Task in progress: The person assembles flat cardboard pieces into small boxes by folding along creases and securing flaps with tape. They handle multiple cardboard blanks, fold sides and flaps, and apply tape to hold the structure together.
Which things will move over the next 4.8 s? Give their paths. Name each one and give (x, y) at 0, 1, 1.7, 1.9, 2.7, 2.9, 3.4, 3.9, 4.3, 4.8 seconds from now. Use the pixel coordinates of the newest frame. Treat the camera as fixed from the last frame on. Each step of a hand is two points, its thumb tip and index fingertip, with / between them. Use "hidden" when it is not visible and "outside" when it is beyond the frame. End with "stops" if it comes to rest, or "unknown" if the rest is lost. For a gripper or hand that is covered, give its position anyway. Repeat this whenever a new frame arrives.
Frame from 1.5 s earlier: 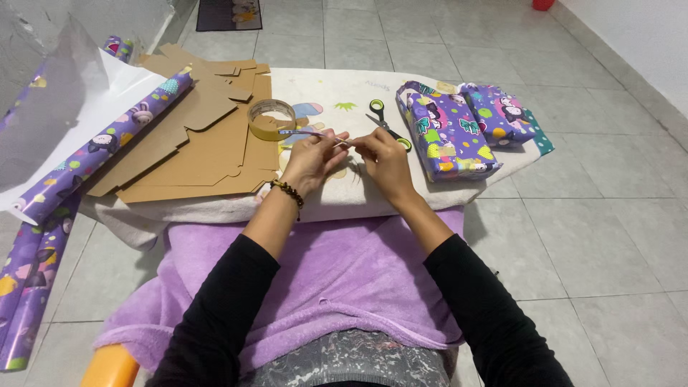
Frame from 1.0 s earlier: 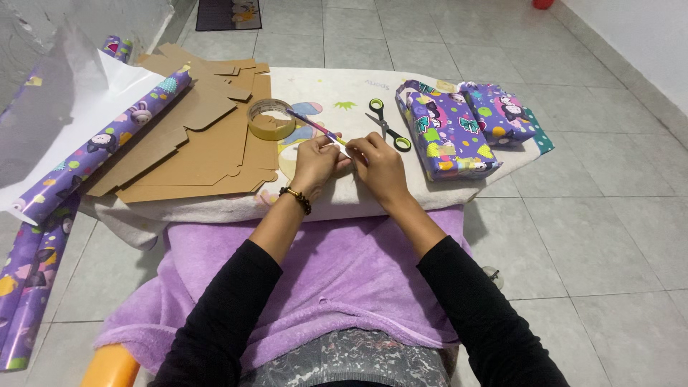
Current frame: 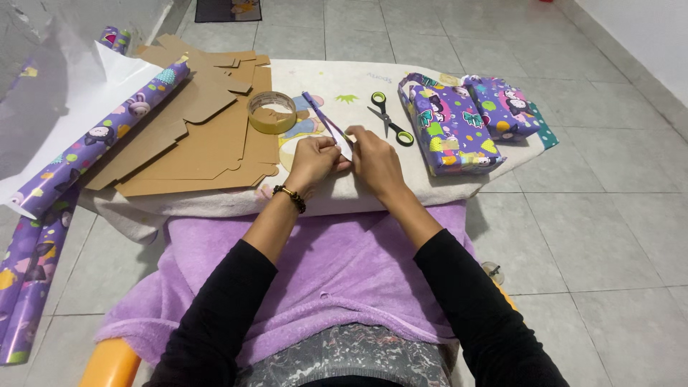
folded strip of purple wrapping paper: (330, 126) (317, 139) (335, 122) (373, 125) (400, 96) (400, 84) (305, 43) (256, 111) (294, 98) (399, 96)
larger purple wrapped gift with handle: (451, 127) (451, 127) (451, 127) (451, 122) (467, 99) (459, 100) (407, 108) (359, 142) (383, 140) (438, 86)
left hand: (340, 149)/(344, 153) (332, 133)/(331, 143) (343, 126)/(344, 132) (370, 120)/(376, 121) (430, 112)/(428, 85) (423, 97)/(411, 73) (342, 28)/(336, 35) (278, 112)/(277, 109) (304, 100)/(301, 83) (437, 105)/(427, 100)
right hand: (356, 145)/(351, 132) (338, 158)/(338, 146) (356, 138)/(353, 124) (423, 108)/(435, 91) (457, 137)/(500, 90) (450, 132)/(482, 89) (427, 149)/(435, 107) (431, 136)/(417, 138) (418, 142)/(434, 128) (457, 129)/(486, 119)

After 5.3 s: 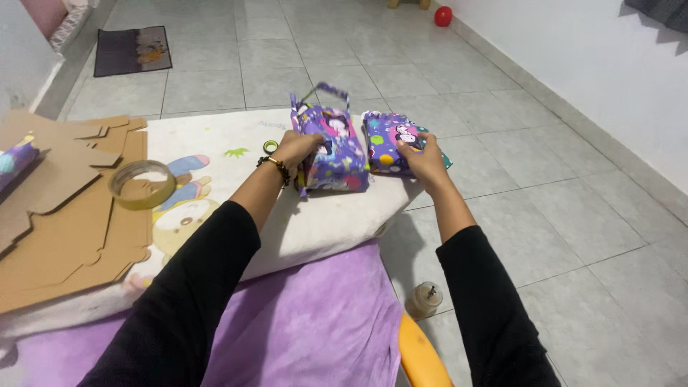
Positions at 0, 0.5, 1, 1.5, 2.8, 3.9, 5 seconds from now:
folded strip of purple wrapping paper: (297, 140) (312, 140) (308, 113) (311, 136) (347, 75) (315, 131) (311, 117)
larger purple wrapped gift with handle: (331, 148) (347, 144) (348, 114) (345, 151) (351, 165) (349, 153) (353, 109)
smaller purple wrapped gift with pleated top: (394, 143) (401, 129) (409, 130) (403, 147) (405, 158) (406, 151) (412, 133)
left hand: (324, 138)/(317, 148) (334, 142)/(329, 138) (330, 135)/(321, 107) (333, 139)/(328, 145) (339, 95)/(339, 85) (341, 132)/(334, 142) (335, 129)/(329, 113)
right hand: (398, 142)/(419, 134) (416, 142)/(426, 127) (409, 157)/(416, 127) (420, 141)/(411, 150) (365, 94)/(364, 88) (407, 141)/(434, 129) (409, 149)/(418, 130)

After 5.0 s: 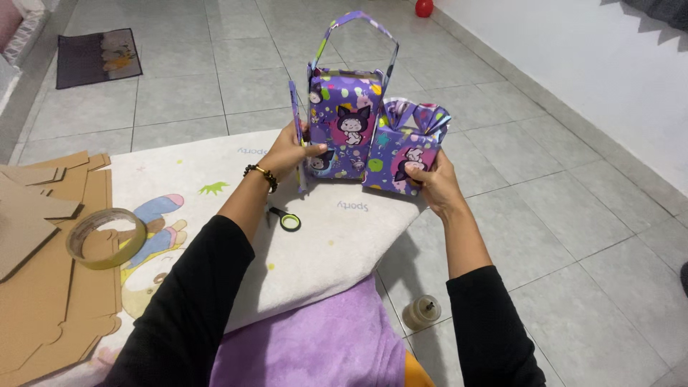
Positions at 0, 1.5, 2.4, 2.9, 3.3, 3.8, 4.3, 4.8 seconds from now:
folded strip of purple wrapping paper: (298, 135) (306, 176) (303, 172) (244, 170) (132, 187) outside (128, 158) (96, 188)
larger purple wrapped gift with handle: (343, 126) (343, 168) (343, 170) (351, 172) stops
smaller purple wrapped gift with pleated top: (406, 148) (417, 158) stops
left hand: (325, 148)/(317, 130) (321, 163)/(310, 167) (315, 161)/(308, 168) (256, 146)/(259, 157) (155, 168)/(160, 170) outside/(8, 164) (54, 206)/(46, 191) outside
right hand: (405, 167)/(413, 145) (376, 144)/(374, 143) (376, 138)/(380, 135) (289, 137)/(288, 140) (179, 175)/(175, 170) (25, 231)/(33, 204) (167, 161)/(167, 150) (74, 237)/(82, 218)

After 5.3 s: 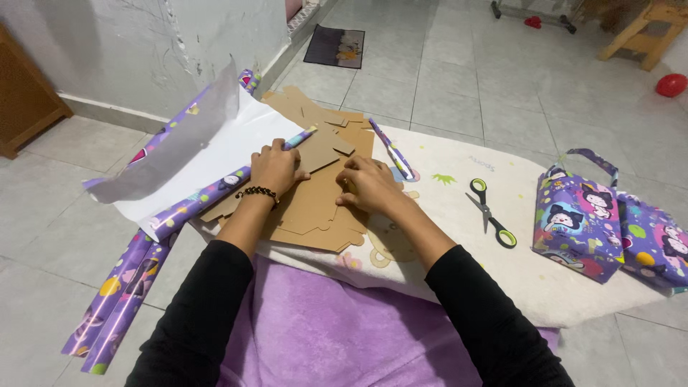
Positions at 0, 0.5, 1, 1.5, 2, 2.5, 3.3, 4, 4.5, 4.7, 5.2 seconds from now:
partly unrolled purple wrapping paper roll: (228, 184) (239, 190) (231, 197) (234, 195) (234, 194) (234, 193) (227, 183) (240, 188) stops
brown cardboard box blank: (301, 156) (306, 156) (302, 147) (303, 146) (304, 144) (305, 145) (307, 133) (421, 202) (427, 242) stops
left hand: (309, 179)/(296, 162) (309, 175)/(300, 163) (303, 173)/(276, 158) (305, 173)/(276, 155) (304, 173)/(277, 157) (304, 173)/(278, 156) (268, 162)/(271, 137) (303, 157)/(299, 132) (405, 164)/(401, 159) (395, 168)/(387, 159) (396, 171)/(393, 153)
right hand: (338, 205)/(341, 182) (328, 178)/(326, 164) (328, 155)/(343, 140) (328, 156)/(346, 143) (330, 155)/(348, 146) (329, 158)/(354, 147) (347, 121)/(352, 118) (490, 130)/(487, 127) (487, 157)/(476, 149) (520, 163)/(483, 159) (482, 197)/(460, 179)

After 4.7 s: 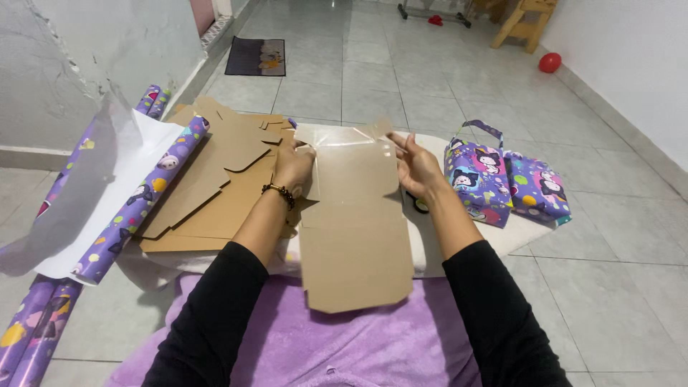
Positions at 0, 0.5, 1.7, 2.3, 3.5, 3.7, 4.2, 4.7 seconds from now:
brown cardboard box blank: (353, 215) (351, 217) (376, 206) (371, 201) (357, 176) (373, 166) (369, 170) (353, 140)
left hand: (312, 155)/(305, 148) (314, 158)/(310, 142) (354, 158)/(356, 170) (347, 148)/(342, 151) (328, 124)/(328, 135) (323, 126)/(335, 144) (348, 163)/(350, 169) (327, 134)/(329, 144)
right hand: (411, 132)/(384, 134) (380, 164)/(364, 152) (396, 153)/(392, 163) (397, 143)/(394, 166) (374, 173)/(375, 185) (394, 160)/(387, 163) (384, 165)/(379, 166) (418, 160)/(383, 166)

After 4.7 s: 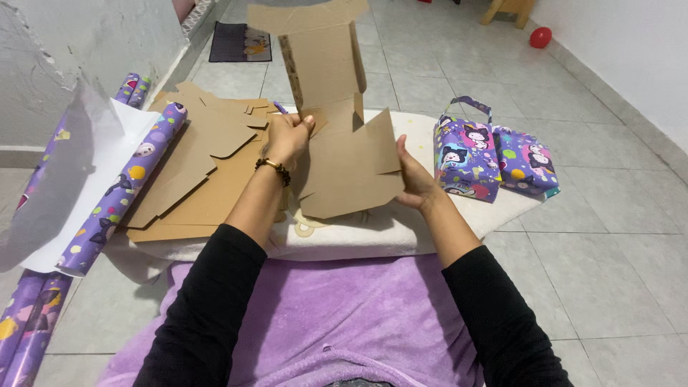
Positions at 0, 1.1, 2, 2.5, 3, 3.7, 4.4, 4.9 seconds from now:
brown cardboard box blank: (339, 124) (365, 126) (342, 104) (379, 94) (371, 90) (349, 141) (357, 150) (357, 158)
left hand: (312, 119)/(315, 130) (351, 138)/(333, 135) (325, 127)/(320, 140) (309, 123)/(334, 137) (347, 155)/(349, 156) (343, 166)/(348, 174) (349, 191)/(338, 181) (333, 176)/(340, 166)
right hand: (405, 141)/(370, 149) (360, 157)/(360, 146) (378, 150)/(349, 158) (389, 149)/(382, 147) (380, 149)/(371, 147) (364, 193)/(356, 161) (383, 185)/(384, 186) (374, 182)/(371, 173)

